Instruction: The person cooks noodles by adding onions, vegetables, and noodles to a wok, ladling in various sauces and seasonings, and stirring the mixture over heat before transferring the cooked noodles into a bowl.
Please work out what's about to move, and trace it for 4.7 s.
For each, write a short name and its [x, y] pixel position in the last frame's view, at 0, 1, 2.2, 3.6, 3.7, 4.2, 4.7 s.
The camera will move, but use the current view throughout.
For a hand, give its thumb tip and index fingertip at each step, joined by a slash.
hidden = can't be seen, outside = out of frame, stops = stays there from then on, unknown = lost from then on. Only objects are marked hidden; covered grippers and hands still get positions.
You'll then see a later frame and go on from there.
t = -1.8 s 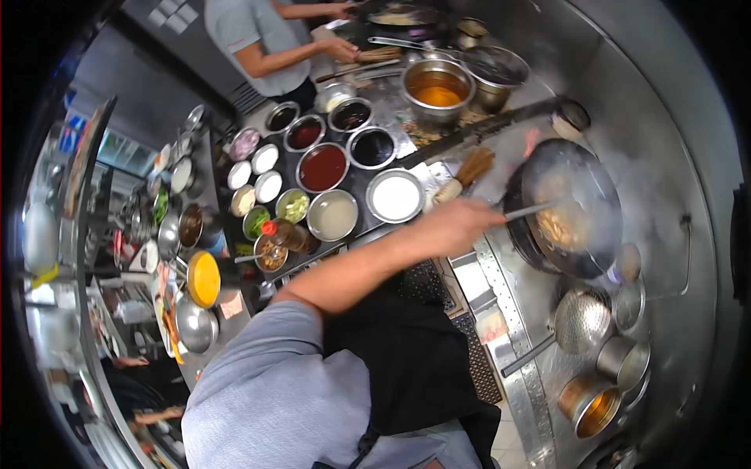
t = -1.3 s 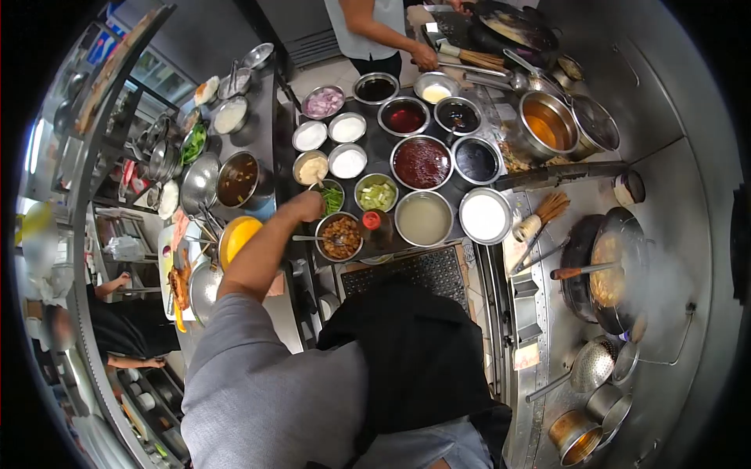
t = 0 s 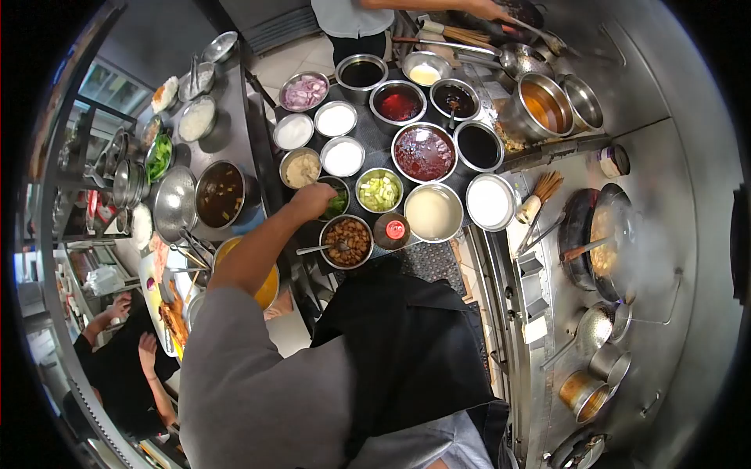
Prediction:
black wok: [611, 242] [611, 242] [611, 242] [610, 245] [607, 242] [605, 270] [606, 284]
long steel ladle with wooden grip: [598, 243] [598, 243] [614, 255] [636, 243] [642, 238] [621, 227] [604, 274]
orange cloth: hidden [492, 390] [552, 365] [592, 277] [587, 272] [582, 319] [588, 352]
handful of chopped green onions: [334, 203] [655, 281] hidden hidden hidden hidden hidden
stir-fried noodles with vegetables: [603, 242] [603, 242] [603, 242] [612, 259] [617, 259] [594, 264] [594, 277]
left hand: [328, 202]/[333, 196] [648, 286]/[651, 272] [589, 247]/[599, 239] [624, 211]/[631, 219] [621, 210]/[632, 216] [581, 240]/[594, 223] [564, 307]/[578, 285]
right hand: [465, 364]/[463, 364] [490, 384]/[489, 381] [555, 358]/[553, 355] [605, 275]/[593, 268] [597, 269]/[590, 262] [590, 313]/[588, 305] [595, 346]/[596, 338]

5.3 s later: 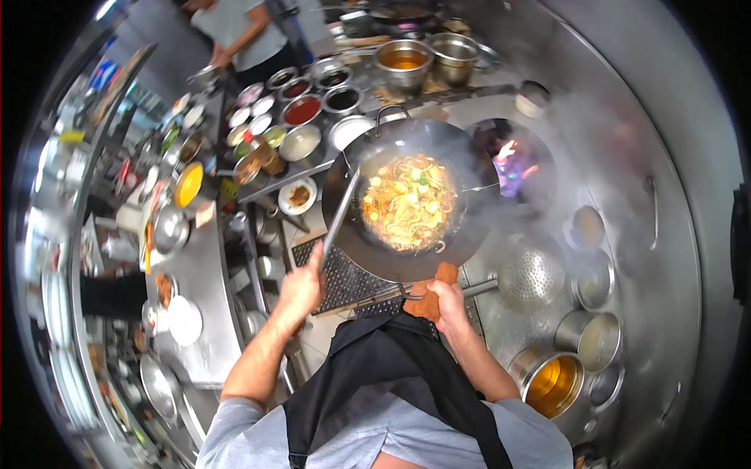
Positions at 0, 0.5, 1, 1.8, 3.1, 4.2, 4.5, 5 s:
black wok: [410, 199] [305, 307] [277, 356] [272, 304] [237, 269] [137, 295] [130, 290] [128, 286]
long steel ladle with wooden grip: [345, 204] [306, 348] [256, 359] hidden [268, 328] [151, 367] [158, 369] [159, 364]
orange cloth: [428, 297] [380, 351] [368, 374] [364, 334] [333, 301] [200, 313] [188, 310] [185, 302]
stir-fried noodles with vegetables: [407, 203] [307, 317] [278, 355] [276, 313] [239, 276] [120, 335] [119, 334] [120, 328]
left hand: [322, 277]/[315, 244] [321, 415]/[307, 388] [275, 398]/[256, 378] [311, 402]/[310, 382] [287, 370]/[285, 358] [162, 393]/[165, 379] [170, 394]/[172, 382] [189, 401]/[172, 391]
right hand: [431, 284]/[427, 275] [375, 342]/[370, 339] [361, 368]/[356, 363] [355, 328]/[349, 321] [325, 295]/[315, 284] [193, 310]/[190, 296] [182, 306]/[178, 292] [179, 299]/[176, 286]

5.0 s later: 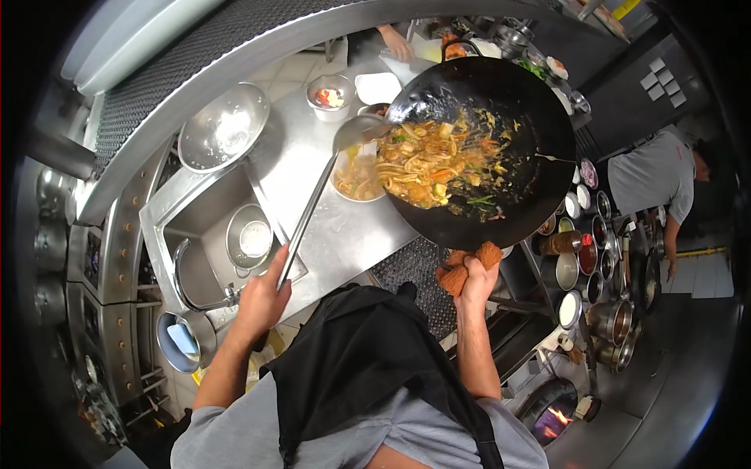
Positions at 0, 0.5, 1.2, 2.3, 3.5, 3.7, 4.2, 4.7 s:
black wok: [479, 152] [466, 132] [451, 117] [452, 108] [457, 107] [454, 109] [452, 115] [450, 108]
long steel ladle with wooden grip: [316, 196] [329, 180] [342, 172] [319, 213] [359, 154] [388, 146] [370, 140] [321, 212]
orange cloth: [465, 267] [463, 252] [458, 238] [458, 220] [467, 226] [465, 229] [467, 234] [458, 222]
stir-fried noodles with vegetables: [420, 162] [404, 163] [385, 161] [368, 175] stops
left hand: [287, 284]/[284, 244] [283, 246]/[294, 208] [295, 241]/[304, 205] [271, 281]/[282, 251] [314, 236]/[319, 201] [362, 224]/[363, 189] [339, 220]/[341, 183] [277, 284]/[284, 253]
right hand: [468, 259]/[479, 241] [465, 243]/[475, 226] [460, 229]/[471, 214] [461, 209]/[473, 195] [470, 215]/[483, 202] [468, 220]/[481, 206] [470, 224]/[483, 212] [461, 212]/[474, 201]

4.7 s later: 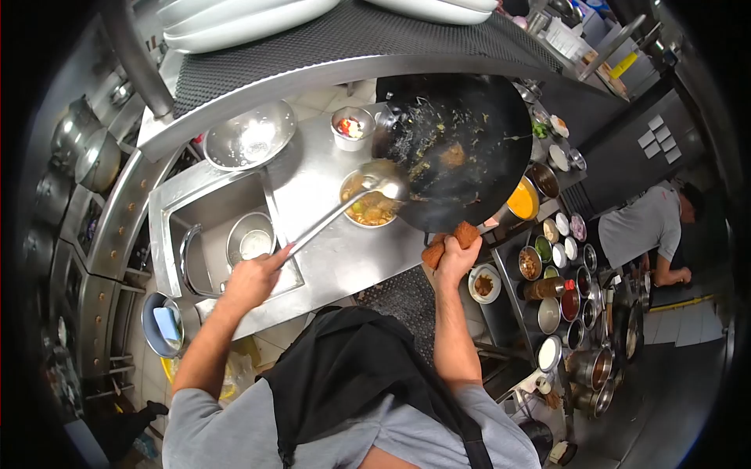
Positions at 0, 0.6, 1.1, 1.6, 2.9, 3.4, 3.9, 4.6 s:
black wok: [452, 150] [462, 155] [486, 190] [538, 369] [525, 460] stops
long steel ladle with wooden grip: [330, 217] [332, 205] [363, 215] [528, 366] outside outside outside outside
orange cloth: [447, 245] [453, 250] [477, 285] [502, 433] [492, 463] outside outside [511, 449]
left hand: [277, 273]/[291, 246] [282, 258]/[297, 233] [304, 284]/[310, 254] [463, 374]/[475, 364] outside outside outside [558, 462]/[556, 463]
right hand: [450, 236]/[462, 228] [458, 241]/[470, 235] [482, 277]/[493, 268] [516, 431]/[515, 422] outside/[489, 467] outside outside [513, 463]/[511, 452]

